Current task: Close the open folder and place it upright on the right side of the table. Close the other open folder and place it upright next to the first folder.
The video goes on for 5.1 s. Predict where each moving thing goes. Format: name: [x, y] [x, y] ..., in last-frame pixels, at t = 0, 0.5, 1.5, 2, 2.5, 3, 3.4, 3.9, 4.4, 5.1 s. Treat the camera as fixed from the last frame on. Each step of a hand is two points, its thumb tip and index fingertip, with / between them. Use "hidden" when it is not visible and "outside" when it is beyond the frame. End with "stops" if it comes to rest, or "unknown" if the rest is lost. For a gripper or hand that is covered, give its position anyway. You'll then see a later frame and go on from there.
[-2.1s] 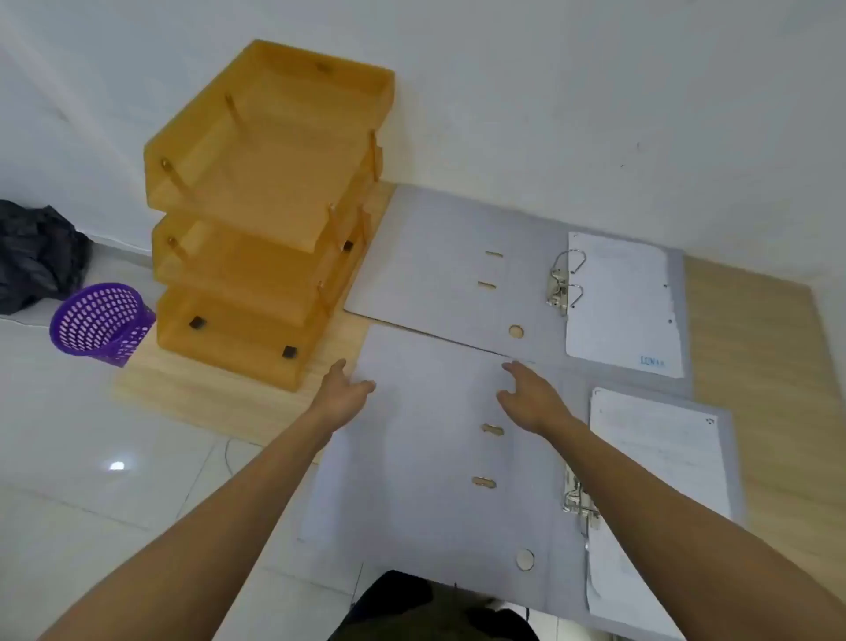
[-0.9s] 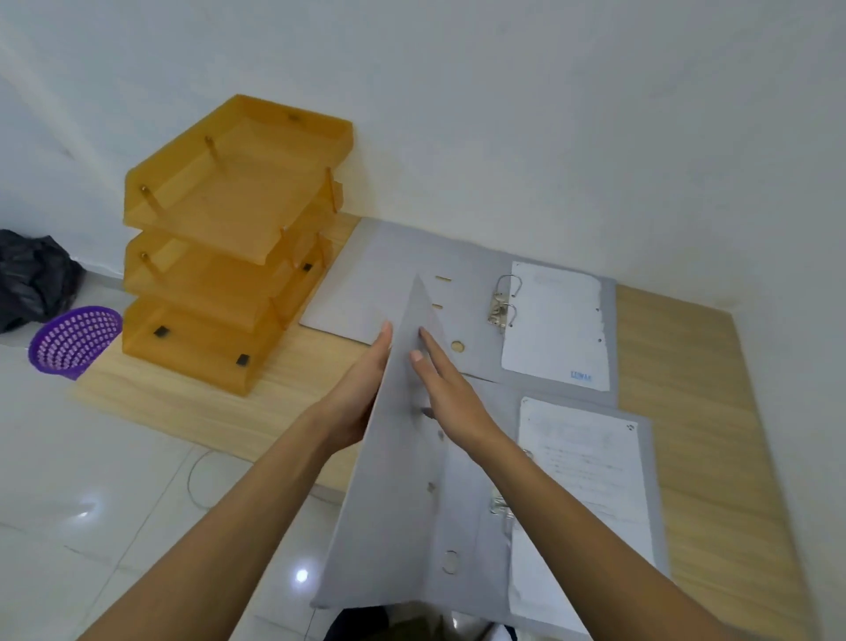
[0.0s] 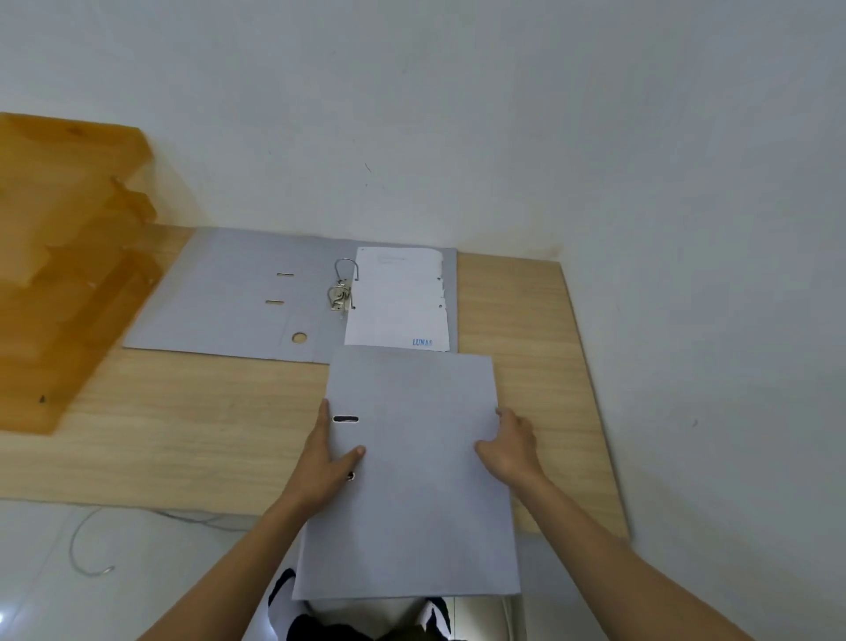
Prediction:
grey lever arch folder: [410, 469] [405, 477] [486, 366] [562, 317] [607, 301] [607, 272] [601, 259] [620, 260] stops
grey lever arch folder: [304, 297] [304, 297] [304, 297] [304, 297] [304, 297] [304, 297] [304, 297] [304, 297] [304, 297] [322, 308]
left hand: [359, 448]/[321, 400] [366, 457]/[335, 429] [531, 322]/[537, 320] [595, 339]/[582, 286] [631, 340]/[599, 275] [628, 301]/[606, 251] [612, 294]/[597, 252] [523, 329]/[527, 321] [325, 337]/[334, 333] [187, 323]/[190, 315]
right hand: [479, 446]/[495, 414] [433, 492]/[442, 429] [535, 301]/[556, 269] [597, 318]/[632, 268] [638, 337]/[626, 345] [633, 321]/[620, 317] [620, 309]/[623, 289] [556, 323]/[546, 314] [381, 326]/[373, 324] [240, 293]/[260, 270]

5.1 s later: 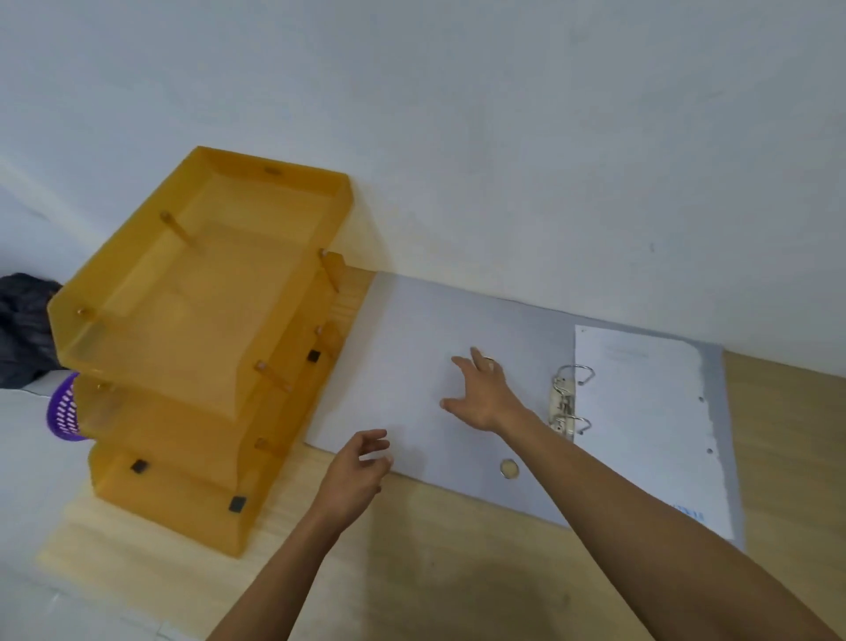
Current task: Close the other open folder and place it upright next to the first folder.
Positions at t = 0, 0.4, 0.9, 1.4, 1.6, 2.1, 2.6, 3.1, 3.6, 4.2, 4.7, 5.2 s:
grey lever arch folder: [522, 410] [534, 437] [553, 495] [524, 498] [573, 509] [601, 492] [607, 496] [595, 496] [652, 502] [821, 461] outside outside
left hand: [388, 453]/[386, 431] [368, 463]/[354, 435] [361, 495]/[348, 482] [348, 438]/[382, 423] [483, 441]/[492, 407] [591, 534]/[557, 464] [571, 560]/[530, 494] [573, 560]/[535, 504] [714, 523]/[722, 530] outside outside outside
right hand: [440, 401]/[457, 358] [439, 476]/[452, 396] [417, 513]/[448, 464] [383, 460]/[406, 413] [490, 432]/[489, 393] [720, 523]/[710, 490] [671, 575]/[674, 502] [642, 598]/[648, 517] [731, 513]/[731, 489] outside outside outside

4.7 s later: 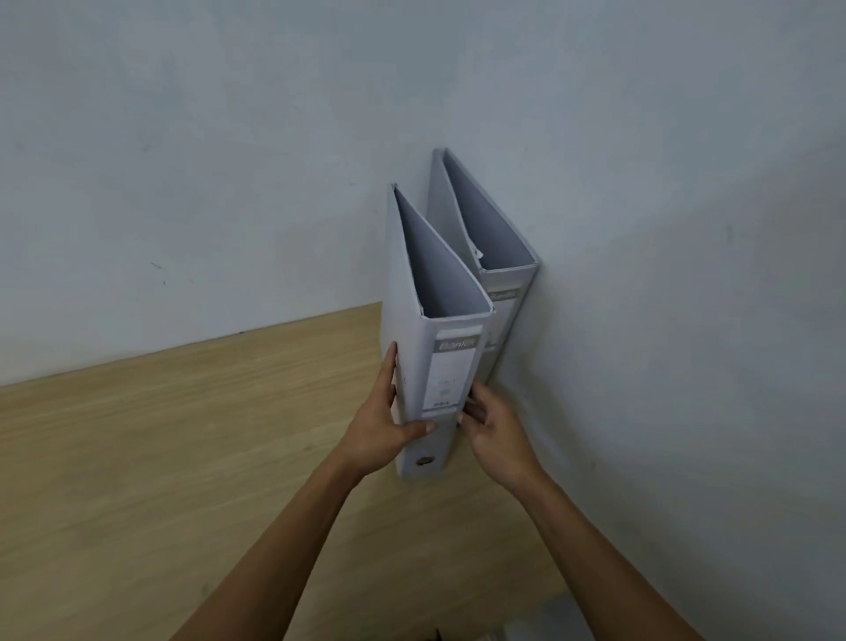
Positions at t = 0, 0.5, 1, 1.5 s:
grey lever arch folder: [434, 344] [435, 324] [428, 292] [433, 289]
left hand: [435, 428]/[395, 342] [430, 412]/[403, 336] [425, 379]/[407, 315] [426, 372]/[401, 320]
right hand: [452, 412]/[442, 372] [459, 392]/[458, 367] [455, 362]/[463, 360] [457, 359]/[466, 360]

